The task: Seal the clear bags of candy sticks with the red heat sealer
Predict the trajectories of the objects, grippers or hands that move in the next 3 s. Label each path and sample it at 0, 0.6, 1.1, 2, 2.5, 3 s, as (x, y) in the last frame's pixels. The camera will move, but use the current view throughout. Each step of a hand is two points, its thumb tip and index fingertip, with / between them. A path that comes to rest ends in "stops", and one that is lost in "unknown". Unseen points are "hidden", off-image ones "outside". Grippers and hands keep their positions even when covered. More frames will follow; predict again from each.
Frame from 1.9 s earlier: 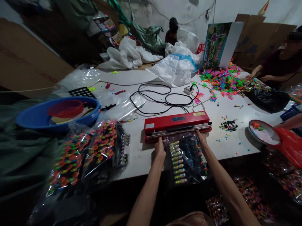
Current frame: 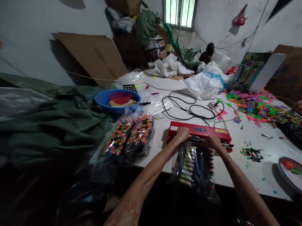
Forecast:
clear bag of candy sticks: (196, 166) (196, 168) (195, 168) (154, 134) (155, 135) (152, 138)
left hand: (191, 135)/(189, 134) (191, 139)/(188, 144) unknown
right hand: (200, 139)/(205, 144) (200, 140)/(205, 145) (206, 143)/(209, 146) (150, 140)/(157, 129) unknown

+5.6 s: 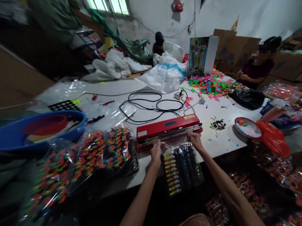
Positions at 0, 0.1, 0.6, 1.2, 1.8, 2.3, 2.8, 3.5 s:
clear bag of candy sticks: (182, 168) (183, 164) (183, 164) (181, 158) (180, 161) (176, 150) (182, 164) (171, 176)
clear bag of candy sticks: (90, 158) (90, 158) (90, 158) (90, 158) (90, 158) (90, 158) (90, 158) (94, 165)
clear bag of candy sticks: (52, 182) (52, 182) (52, 182) (52, 182) (52, 182) (52, 182) (45, 198) (69, 189)
left hand: (160, 140)/(164, 145) (164, 142)/(164, 144) (159, 143)/(160, 147) (157, 143)/(156, 144) (157, 138)/(154, 140) (186, 172)/(187, 176) (86, 169)/(75, 182) (77, 167)/(74, 170)
right hand: (188, 133)/(190, 141) (187, 132)/(190, 139) (187, 130)/(187, 134) (189, 130)/(191, 132) (173, 137)/(179, 139) (175, 137)/(179, 138) (190, 158)/(197, 160) (169, 159)/(179, 159)

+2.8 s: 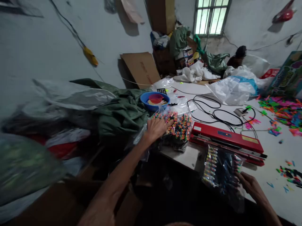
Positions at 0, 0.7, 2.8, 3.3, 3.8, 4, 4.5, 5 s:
clear bag of candy sticks: (182, 131) (182, 131) (182, 131) (182, 131) (182, 131) (185, 136) (185, 146) (184, 151)
clear bag of candy sticks: (223, 174) (216, 173) hidden hidden hidden (200, 176) (202, 158) (199, 161)
clear bag of candy sticks: (168, 127) (167, 128) outside outside hidden hidden hidden hidden
clear bag of candy sticks: (152, 129) (156, 133) outside outside outside hidden hidden hidden
left hand: (173, 126)/(165, 130) (165, 123)/(163, 124) outside unknown
right hand: (238, 175)/(243, 184) (222, 158)/(228, 165) unknown

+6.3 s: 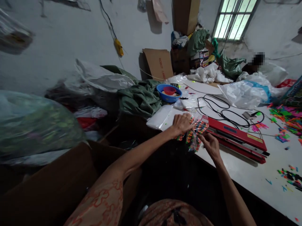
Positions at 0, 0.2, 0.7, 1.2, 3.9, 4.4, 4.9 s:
left hand: (194, 124)/(188, 120) (193, 127)/(183, 126) (191, 128)/(189, 132) (190, 128)/(186, 129) (206, 171)/(211, 169) (242, 209)/(242, 211) outside

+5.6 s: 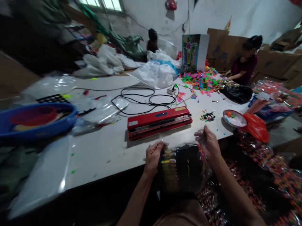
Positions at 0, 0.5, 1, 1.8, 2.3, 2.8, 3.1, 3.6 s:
clear bag of candy sticks: (183, 168) (170, 151) (169, 151) (169, 147) (171, 147) (166, 147) stops
left hand: (163, 142)/(166, 145) (150, 129)/(152, 133) (148, 132)/(149, 139) (143, 137)/(142, 135) (150, 127)/(148, 128) (152, 123)/(152, 127) (154, 124)/(151, 126) (141, 106)/(145, 112)
right hand: (204, 126)/(202, 131) (177, 123)/(178, 126) (182, 120)/(180, 127) (165, 123)/(168, 125) (162, 126)/(168, 128) stops

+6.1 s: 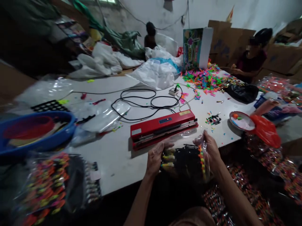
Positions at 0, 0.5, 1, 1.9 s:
left hand: (164, 142)/(170, 143) (162, 138)/(162, 141) (150, 140)/(157, 144) (143, 149)/(143, 151)
right hand: (204, 129)/(201, 137) (184, 129)/(187, 135) (185, 134)/(185, 137) (167, 135)/(173, 136)

